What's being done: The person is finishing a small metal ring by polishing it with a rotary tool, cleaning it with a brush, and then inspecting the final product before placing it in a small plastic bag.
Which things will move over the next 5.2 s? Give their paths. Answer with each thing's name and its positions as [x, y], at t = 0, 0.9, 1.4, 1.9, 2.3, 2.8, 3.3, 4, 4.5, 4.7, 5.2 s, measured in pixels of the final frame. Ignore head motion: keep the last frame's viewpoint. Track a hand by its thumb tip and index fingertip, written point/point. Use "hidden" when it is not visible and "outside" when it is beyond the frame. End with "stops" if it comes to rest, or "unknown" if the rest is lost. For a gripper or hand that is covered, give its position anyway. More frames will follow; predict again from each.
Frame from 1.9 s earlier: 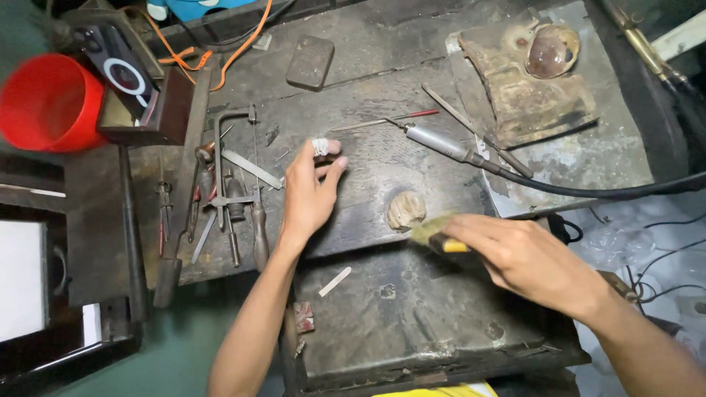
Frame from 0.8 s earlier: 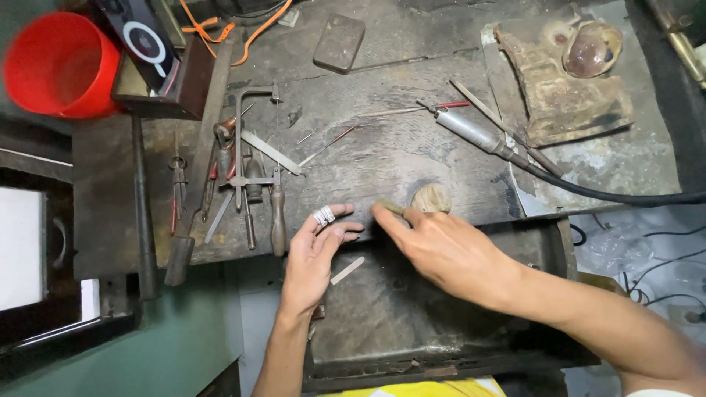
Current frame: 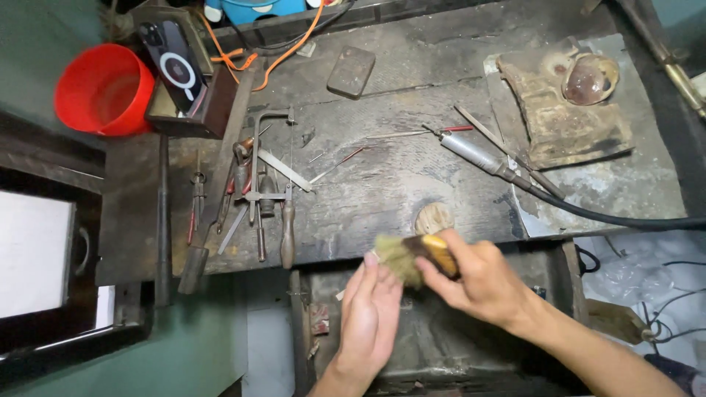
silver ring: [373, 256] [392, 236] [427, 253] [436, 267] [444, 269] [443, 270] [451, 267] [447, 265] [484, 232] [482, 234] [485, 224]
yellow-handled brush: [419, 256] [510, 174] [481, 181] stops
left hand: [369, 257]/[396, 245] [392, 243]/[418, 239] [408, 246]/[445, 241] [408, 247]/[458, 263] [421, 265]/[471, 267] [430, 274]/[470, 268] [431, 272]/[466, 266] [443, 271]/[456, 261] [435, 219]/[438, 210] [459, 78]/[467, 69] outside
right hand: [421, 269]/[428, 251] [508, 174]/[530, 187] [433, 270]/[431, 233] [437, 274]/[446, 235] [438, 283]/[451, 240] [435, 286]/[453, 236] [444, 272]/[465, 236] [445, 279]/[456, 243] [471, 245]/[488, 211] [468, 240]/[490, 214] [470, 233]/[493, 212]

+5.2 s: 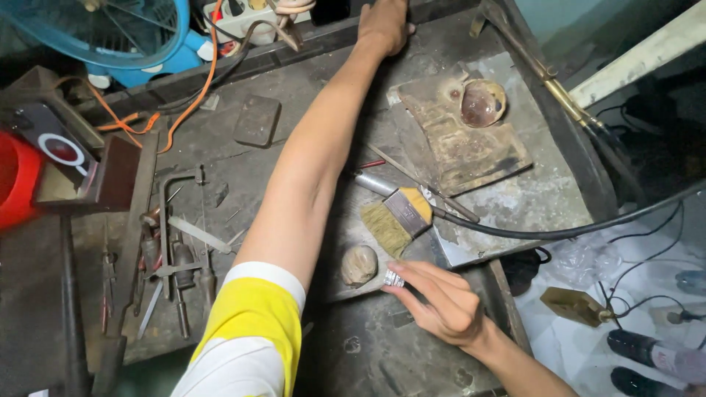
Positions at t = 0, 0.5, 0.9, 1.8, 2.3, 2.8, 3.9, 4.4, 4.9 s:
small clear zip bag: hidden hidden hidden hidden hidden hidden [291, 127] [262, 150] [262, 150]
crinkled clear plastic bag: hidden hidden hidden hidden hidden hidden hidden [85, 193] [77, 177]
left hand: [410, 26]/[404, 11] [399, 38]/[406, 1] [389, 44]/[403, 2] outside/[391, 1] outside outside [277, 158]/[285, 121] [77, 206]/[52, 198] [29, 184]/[40, 187]
right hand: [383, 287]/[397, 267] [388, 278]/[402, 261] [389, 277]/[403, 257] [385, 277]/[399, 259] [386, 278]/[398, 260] [384, 280]/[396, 262] [393, 276]/[405, 264] [389, 277]/[400, 267] [394, 273]/[406, 261]

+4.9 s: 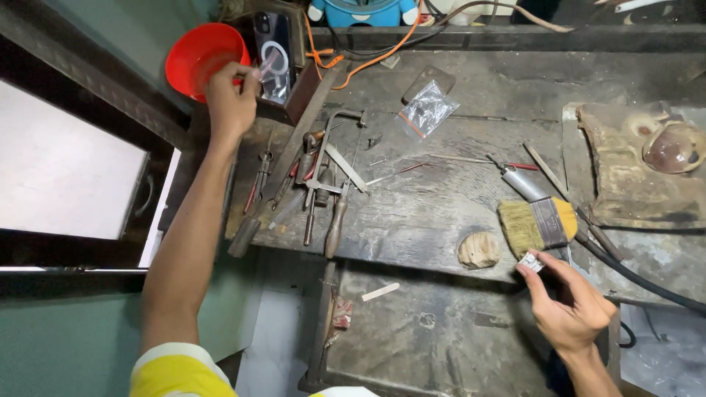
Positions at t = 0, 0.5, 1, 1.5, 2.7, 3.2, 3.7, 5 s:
silver ring: [532, 262] [530, 279] outside outside outside outside [510, 314] [483, 316]
small clear zip bag: [428, 109] [428, 109] [428, 109] [428, 109] [428, 109] [428, 109] [428, 109] [474, 289]
left hand: [254, 70]/[257, 75] [271, 110]/[263, 87] outside [395, 286]/[372, 272] [406, 293]/[386, 277] [412, 326]/[395, 333] [426, 305]/[427, 290] [461, 285]/[470, 264]
right hand: [522, 262]/[543, 255] [522, 282]/[538, 273] outside outside outside outside/[509, 389] [508, 331]/[515, 306] [476, 329]/[504, 266]

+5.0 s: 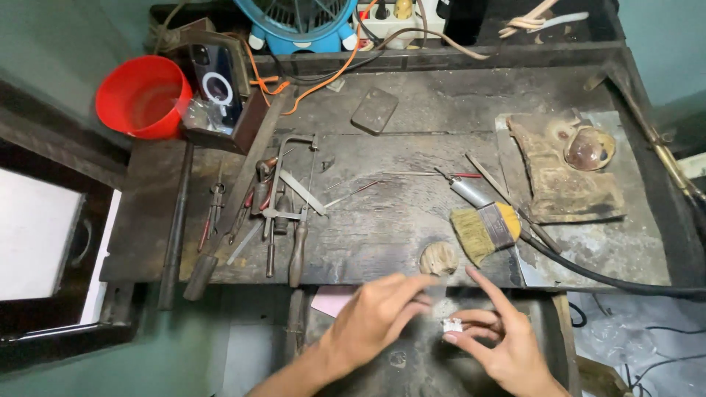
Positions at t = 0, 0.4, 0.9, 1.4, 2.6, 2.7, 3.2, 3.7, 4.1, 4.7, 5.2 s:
silver ring: [452, 325] [435, 321] [433, 329] [428, 343] [446, 301] [446, 300] [448, 293] [427, 300] [430, 289] [424, 317] [428, 290]
small clear zip bag: [439, 302] [424, 311] [419, 314] [409, 331] [424, 315] [424, 316] [426, 309] [417, 313] [423, 308] [424, 311] [435, 286]
left hand: [427, 300]/[433, 279] [417, 326]/[417, 308] [419, 311]/[409, 308] [434, 329]/[388, 332] [437, 309]/[425, 279] [437, 309]/[424, 278] [438, 305]/[422, 278] [422, 295]/[412, 276] [417, 284]/[418, 279] [426, 290]/[430, 281] [426, 298]/[415, 269]
right hand: [448, 339]/[465, 273] [432, 334]/[432, 318] [432, 341]/[430, 324] [425, 349]/[421, 321] [445, 305]/[442, 294] [443, 303]/[443, 295] [448, 295]/[449, 284] [432, 308]/[432, 301] [441, 295]/[437, 294] [438, 306]/[430, 306] [446, 299]/[444, 293]

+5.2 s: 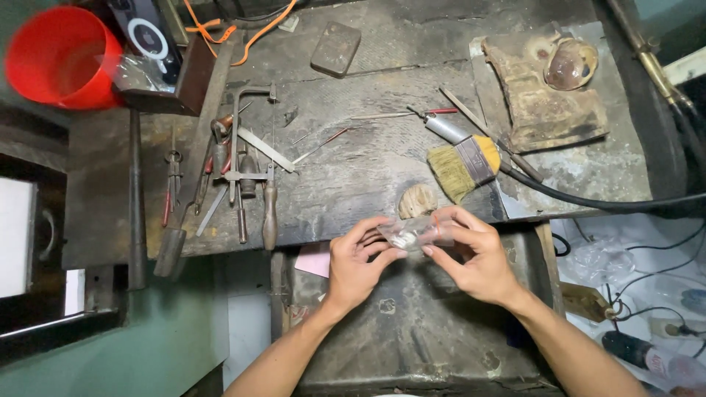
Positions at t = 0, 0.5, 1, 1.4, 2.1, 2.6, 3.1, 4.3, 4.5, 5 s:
silver ring: [405, 239] [403, 235] [404, 236] [398, 249] [398, 270] [393, 277] hidden [338, 272] [332, 261] [332, 261]
small clear zip bag: [413, 235] [413, 232] [417, 237] [399, 245] [399, 256] [405, 262] [400, 276] [331, 263] stops
left hand: [404, 248]/[391, 219] [394, 243]/[384, 214] [407, 252]/[389, 214] [416, 260]/[395, 219] [413, 260]/[407, 247] [396, 247]/[400, 252] [394, 269]/[393, 271] [317, 249]/[319, 255] [325, 270]/[316, 261] [364, 285]/[364, 267]
right hand: [424, 246]/[421, 241] [422, 245]/[421, 242] [418, 252]/[410, 249] [420, 251]/[411, 252] [430, 250]/[424, 248] [432, 251]/[433, 225] [416, 268]/[412, 259] [403, 269]/[407, 270] [418, 259]/[417, 252] [516, 183]/[538, 186]

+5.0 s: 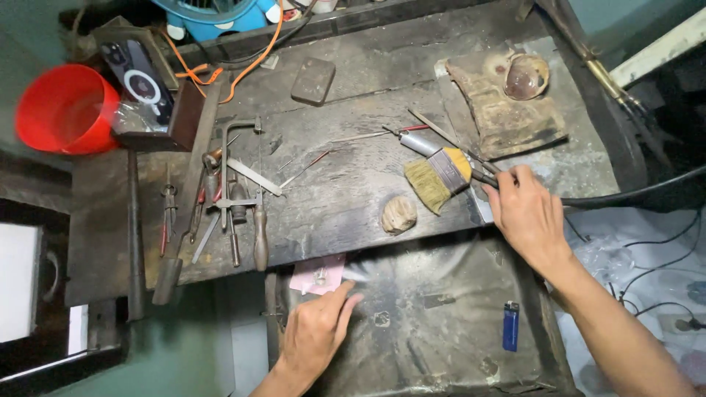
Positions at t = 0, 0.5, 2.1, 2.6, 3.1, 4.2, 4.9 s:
rotary tool with black cable: [421, 144] [641, 143] hidden hidden hidden hidden hidden
small flat metal strip: [327, 307] [327, 307] [327, 307] hidden hidden [332, 304] [405, 211]
left hand: [351, 296]/[350, 278] [408, 203]/[402, 175] [409, 227]/[401, 182] [404, 219]/[407, 184] [391, 234]/[379, 199] [310, 341]/[321, 311] [397, 221]/[396, 204]
right hand: [488, 188]/[508, 188] [699, 216]/[702, 209] [624, 158]/[638, 136] [403, 224]/[411, 195] [427, 227]/[425, 205] [439, 285]/[440, 296] [425, 217]/[416, 209]

